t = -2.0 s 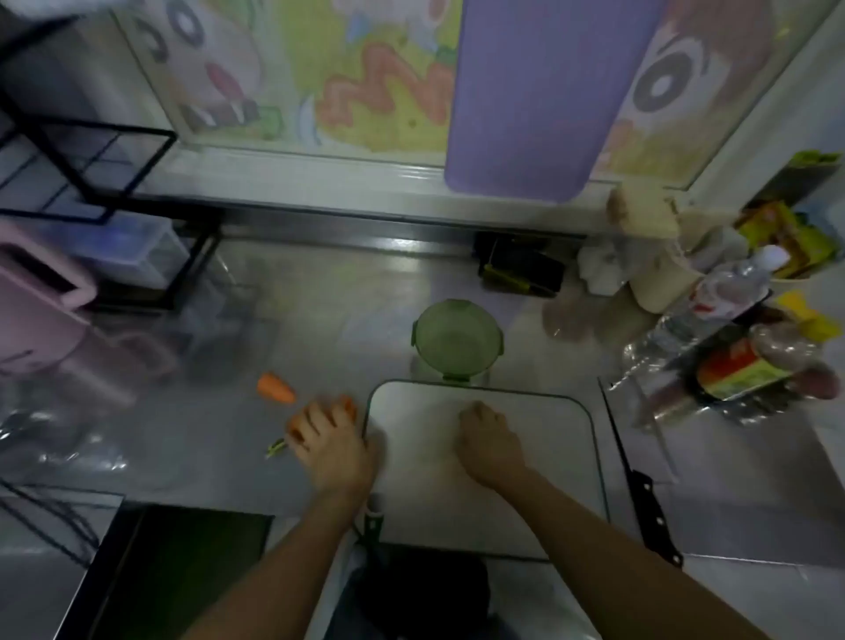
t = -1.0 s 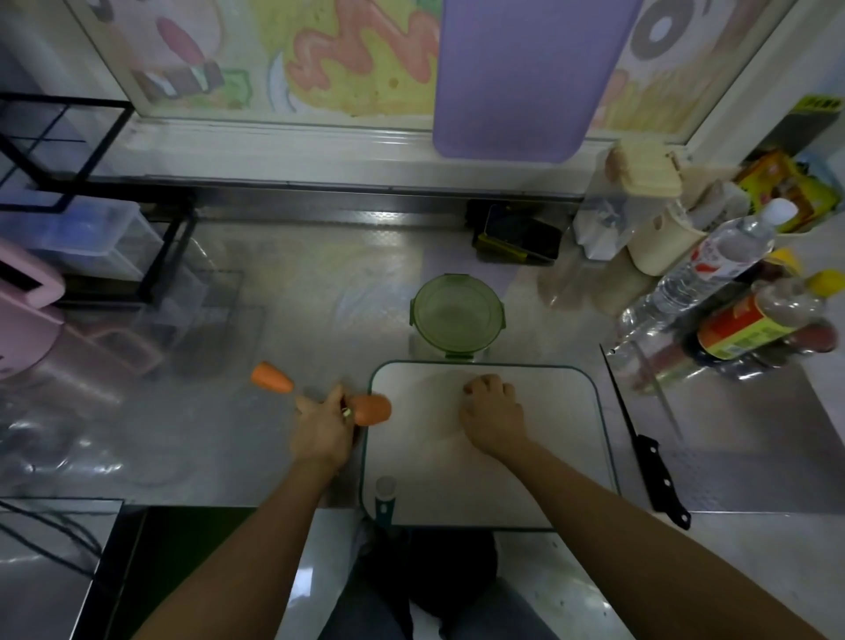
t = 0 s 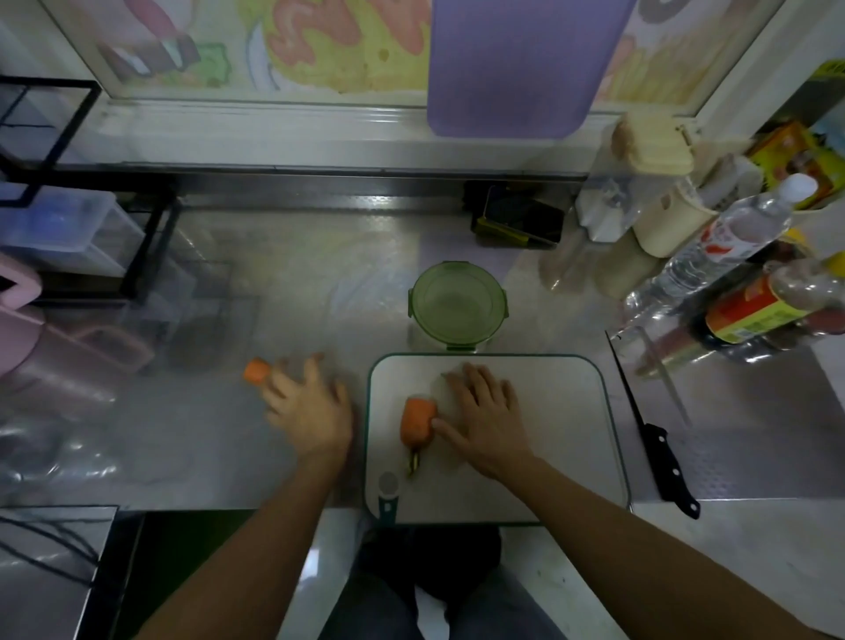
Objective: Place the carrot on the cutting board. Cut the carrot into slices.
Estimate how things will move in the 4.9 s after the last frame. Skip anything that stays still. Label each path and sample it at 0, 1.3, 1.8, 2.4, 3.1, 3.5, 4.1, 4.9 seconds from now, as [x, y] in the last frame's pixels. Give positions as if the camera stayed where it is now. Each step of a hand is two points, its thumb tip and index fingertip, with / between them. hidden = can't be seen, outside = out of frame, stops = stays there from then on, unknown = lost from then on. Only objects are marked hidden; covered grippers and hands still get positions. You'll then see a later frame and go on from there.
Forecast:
tapered carrot tip piece: [260, 373] [452, 408] [437, 422] stops
carrot piece with pale green stem: hidden [503, 419] [515, 426] [540, 427] [540, 452] [545, 448] stops
black-handled kitchen knife: [646, 426] [646, 426] [640, 412] [644, 401] [596, 444] [605, 442] [596, 446] [581, 447]
left hand: [338, 388]/[314, 370] [456, 427]/[451, 389] [512, 433]/[508, 400] [547, 435]/[530, 403] [543, 459]/[532, 423] [546, 457]/[537, 435] [547, 455]/[544, 443] [547, 450]/[546, 439]
right hand: [436, 419]/[451, 371] [509, 435]/[500, 403] [630, 441]/[640, 415] [632, 403]/[634, 400] [591, 450]/[594, 439] [602, 444]/[604, 434] [596, 446]/[596, 431] [578, 451]/[581, 437]

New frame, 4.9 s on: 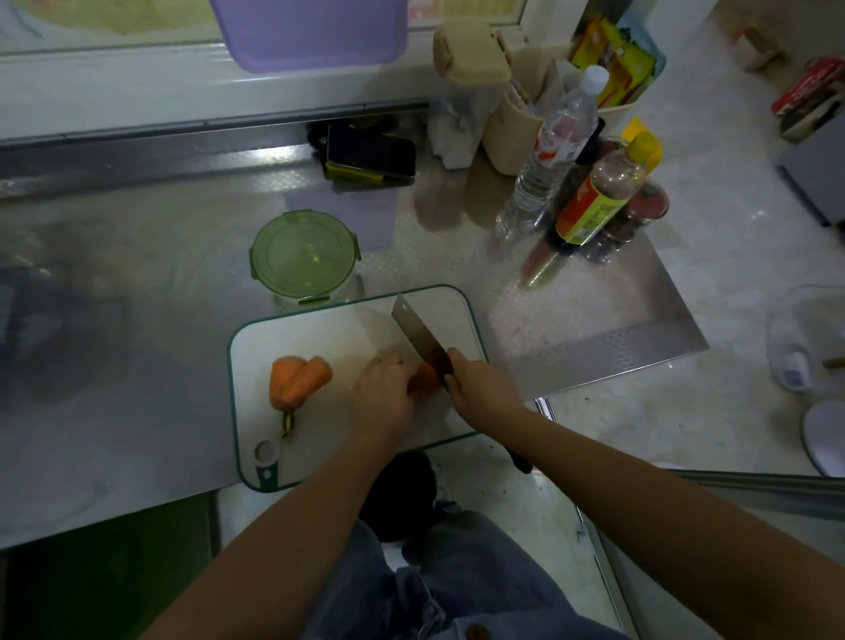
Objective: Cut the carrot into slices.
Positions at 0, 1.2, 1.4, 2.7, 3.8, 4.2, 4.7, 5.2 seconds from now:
left hand: [420, 379]/[420, 370] [414, 385]/[415, 376] [411, 384]/[414, 375] [416, 384]/[418, 372] [416, 385]/[411, 378] [409, 387]/[411, 382] stops

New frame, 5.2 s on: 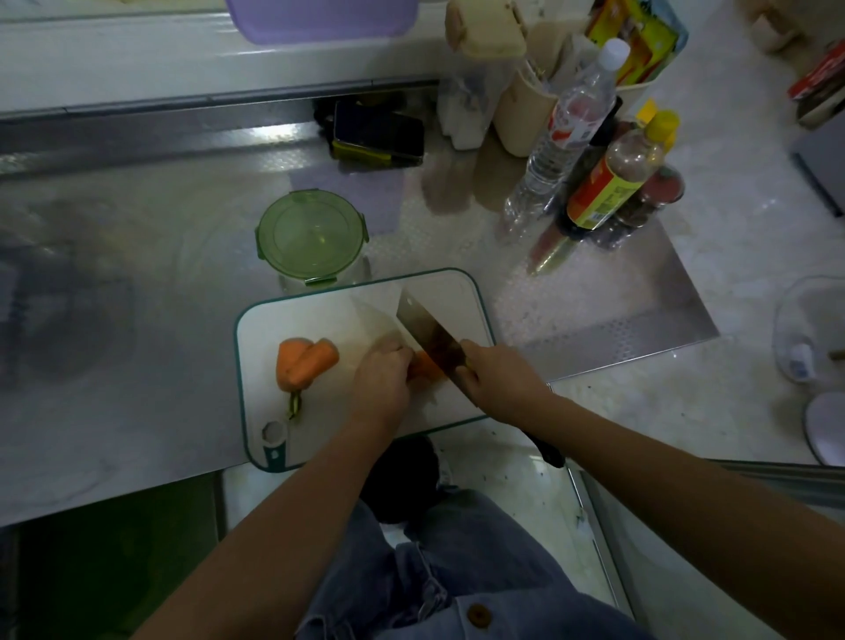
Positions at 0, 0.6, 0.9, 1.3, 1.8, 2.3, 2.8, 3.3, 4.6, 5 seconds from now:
black-handled kitchen knife: [456, 360] [456, 363] [460, 369] [460, 349] [470, 359] [450, 347] [469, 347] [462, 361] [455, 348] [450, 359]
left hand: [423, 371]/[414, 368] [425, 374]/[419, 351] [408, 388]/[398, 360] [426, 369]/[420, 349] [421, 362]/[421, 354] [417, 373]/[424, 354] [424, 365]/[424, 353] [417, 362]/[422, 355] stops
right hand: [456, 362]/[454, 342] [457, 361]/[458, 344] [462, 373]/[466, 353] [459, 348]/[460, 332] [466, 355]/[463, 339] [448, 350]/[449, 324] [467, 346]/[463, 329] [461, 361]/[455, 327] [455, 350]/[452, 324] [450, 361]/[441, 317]

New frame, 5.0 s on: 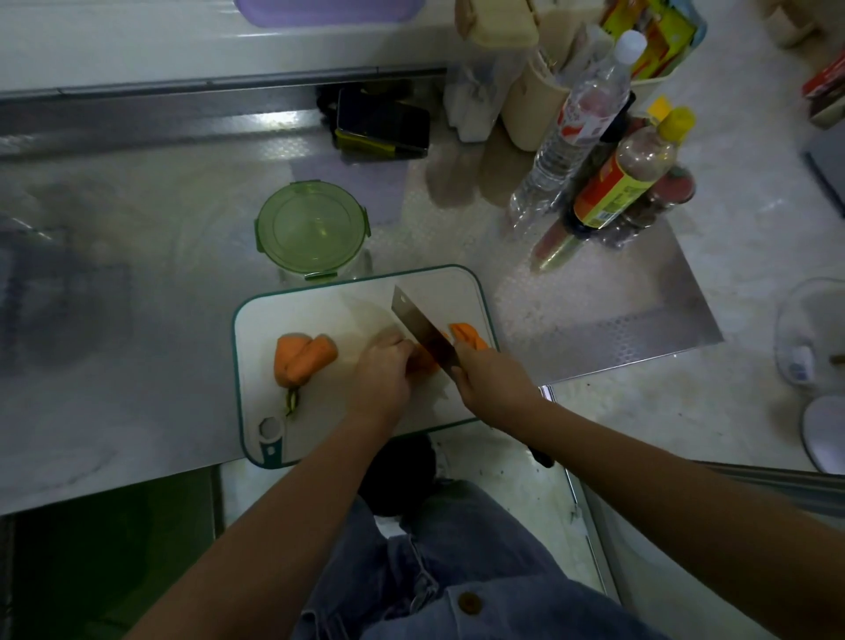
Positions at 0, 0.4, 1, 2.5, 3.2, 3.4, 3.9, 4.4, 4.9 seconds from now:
black-handled kitchen knife: [450, 359] [450, 349] [445, 358] [447, 364] [458, 374] [457, 356] [451, 370] [444, 359] [446, 371]
left hand: [418, 366]/[421, 358] [416, 368]/[412, 356] [412, 371]/[409, 359] [416, 372]/[412, 360] [420, 368]/[415, 362] [420, 369]/[409, 363] [420, 365]/[419, 361] [418, 372]/[410, 366] [413, 371]/[409, 371]
right hand: [450, 362]/[442, 317] [449, 354]/[451, 326] [444, 367]/[438, 324] [448, 373]/[448, 341] [459, 376]/[460, 357] [457, 358]/[453, 330] [452, 374]/[452, 351] [443, 366]/[442, 338] [448, 375]/[448, 351]

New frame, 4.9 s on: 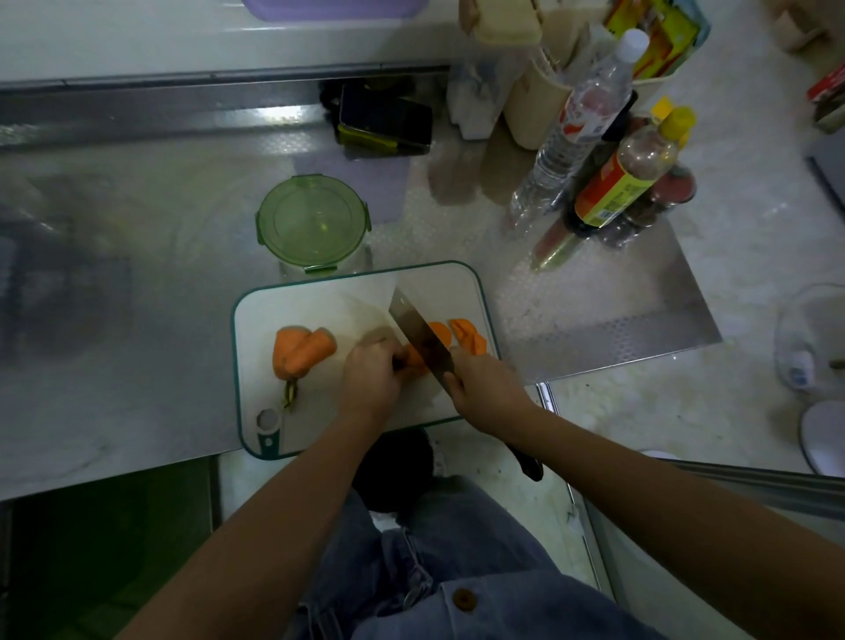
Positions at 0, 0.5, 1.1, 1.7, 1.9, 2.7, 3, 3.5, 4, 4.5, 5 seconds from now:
black-handled kitchen knife: [444, 366] [440, 353] [440, 363] [434, 354] [437, 358] [433, 351] [436, 363] [429, 358] [435, 360] [428, 363] [433, 350]
left hand: [412, 365]/[407, 365] [416, 368]/[417, 364] [413, 366]/[410, 362] [411, 364]/[409, 366] [411, 366]/[408, 366] [411, 363]/[406, 363] [407, 366]/[408, 366] [409, 368]/[410, 367] [402, 369]/[405, 365] [401, 363]/[406, 361] [392, 373]/[394, 374]
right hand: [446, 370]/[447, 346] [439, 355]/[442, 316] [441, 366]/[441, 338] [433, 359]/[435, 329] [437, 361]/[435, 326] [432, 352]/[430, 326] [435, 367]/[434, 338] [428, 363]/[432, 348] [433, 363]/[430, 322] [430, 367]/[434, 355] [430, 355]/[433, 321]

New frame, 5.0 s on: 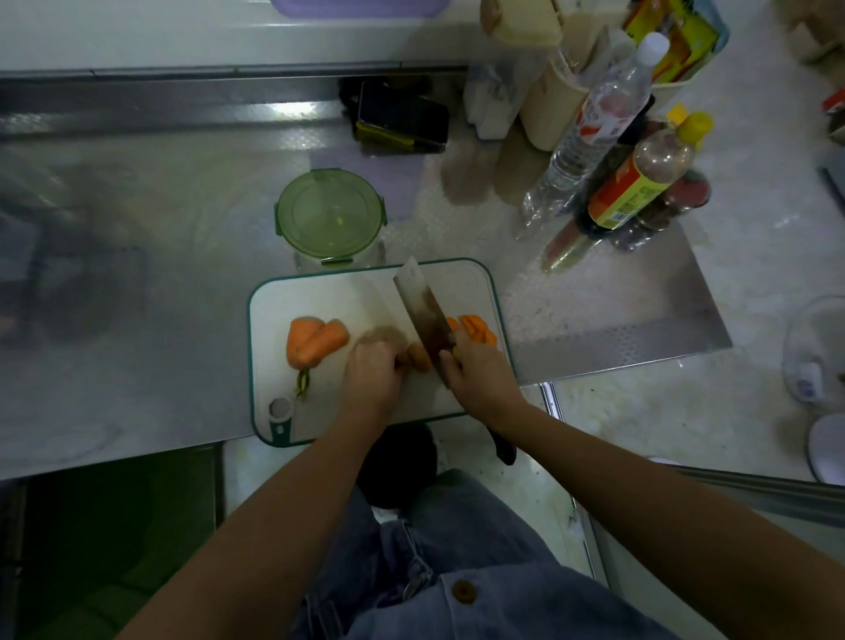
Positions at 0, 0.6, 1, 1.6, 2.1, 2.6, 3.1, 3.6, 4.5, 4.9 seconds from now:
thick carrot piece with dark stem: [301, 342] [301, 342] [301, 342] [301, 342] [301, 342] [299, 336] [304, 335] [302, 338] [353, 346] [402, 347]
tapered carrot tip piece: [325, 342] [325, 342] [325, 342] [325, 342] [325, 342] [325, 342] [341, 358] [303, 377] stops
carrot piece with pale green stem: [416, 356] [408, 359] [408, 360] [400, 356] [226, 342] [217, 358] stops
black-handled kitchen knife: [445, 344] [432, 356] [428, 357] [433, 352] [398, 357] [394, 353] [407, 349] [400, 365] [436, 360] [443, 358]
left hand: [403, 367]/[404, 367] [404, 363]/[402, 364] [403, 362]/[402, 364] [400, 361]/[393, 367] [224, 346]/[224, 352] [295, 338]/[283, 325] [360, 372]/[336, 364] [325, 343]/[282, 344] [368, 363]/[342, 335] [405, 358]/[395, 332]
right hand: [442, 349]/[445, 316] [434, 361]/[439, 356] [430, 361]/[432, 346] [431, 356]/[438, 344] [388, 353]/[399, 357] [386, 352]/[397, 357] [399, 350]/[404, 335] [399, 366]/[408, 365] [437, 358]/[439, 334] [442, 361]/[444, 335]

